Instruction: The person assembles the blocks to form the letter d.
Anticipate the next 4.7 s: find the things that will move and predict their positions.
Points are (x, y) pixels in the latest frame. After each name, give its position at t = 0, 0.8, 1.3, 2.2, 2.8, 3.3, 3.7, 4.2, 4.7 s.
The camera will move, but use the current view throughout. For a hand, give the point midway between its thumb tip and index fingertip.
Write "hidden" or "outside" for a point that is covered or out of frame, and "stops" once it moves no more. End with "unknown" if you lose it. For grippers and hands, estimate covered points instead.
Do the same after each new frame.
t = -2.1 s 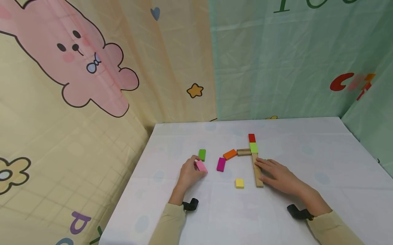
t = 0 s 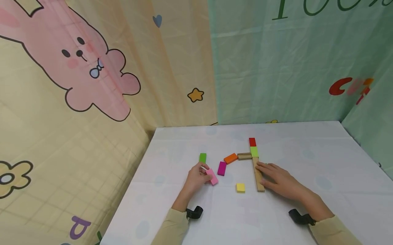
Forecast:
pink rectangular block: (212, 177) (217, 179) (219, 182) (222, 183) stops
left hand: (209, 174) (214, 177) (217, 179) (219, 181) (220, 181) (221, 181) (221, 181) (220, 181) (218, 178)

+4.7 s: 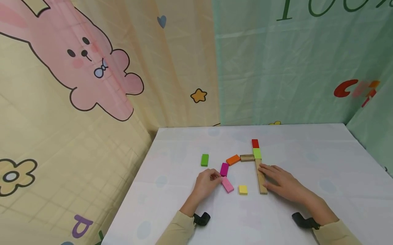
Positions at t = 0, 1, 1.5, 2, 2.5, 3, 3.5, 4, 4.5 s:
left hand: (221, 180) (213, 170) (207, 164) (204, 159) stops

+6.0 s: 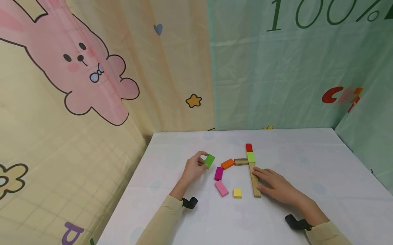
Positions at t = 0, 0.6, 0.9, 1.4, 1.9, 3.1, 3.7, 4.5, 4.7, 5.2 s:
green rectangular block: (209, 161) (216, 162) (218, 163) (222, 167) (226, 170) (235, 181) (238, 184) (239, 189) (239, 191) (238, 193)
left hand: (207, 161) (214, 163) (216, 164) (220, 167) (224, 170) (233, 181) (235, 184) (236, 188) stops

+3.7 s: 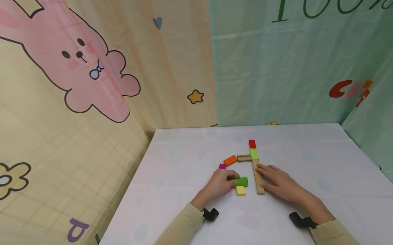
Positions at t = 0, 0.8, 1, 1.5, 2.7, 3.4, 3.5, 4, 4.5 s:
green rectangular block: (241, 182) (242, 187) (242, 189) (241, 190) (240, 193) stops
yellow square block: (241, 191) (242, 195) (242, 197) (241, 199) stops
left hand: (238, 182) (239, 185) (240, 186) (240, 188) (239, 191) (232, 175) (231, 172) (226, 171) (229, 177)

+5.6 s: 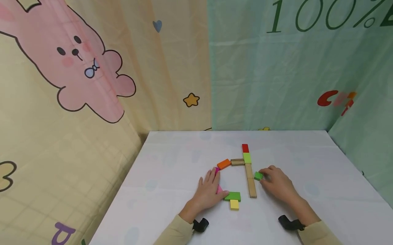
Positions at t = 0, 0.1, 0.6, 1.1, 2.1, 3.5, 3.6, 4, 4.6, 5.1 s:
small green square block: (259, 176) (259, 176) (259, 175) (256, 178) (249, 184) (244, 196) stops
right hand: (260, 178) (260, 178) (260, 176) (258, 180) (249, 187) (245, 199) (246, 199) (245, 199) (242, 198) (238, 200)

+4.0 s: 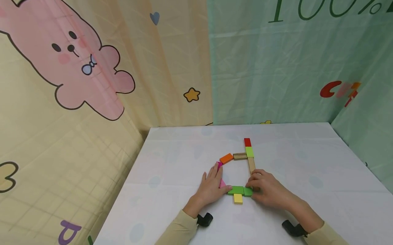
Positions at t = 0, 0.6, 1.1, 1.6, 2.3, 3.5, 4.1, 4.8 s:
yellow square block: (238, 199) (238, 199) (238, 199) (238, 199) (237, 202) (239, 204) (241, 200) (244, 191)
right hand: (249, 194) (246, 193) (241, 195) (237, 199) (235, 205) (235, 208) (237, 203) (241, 195)

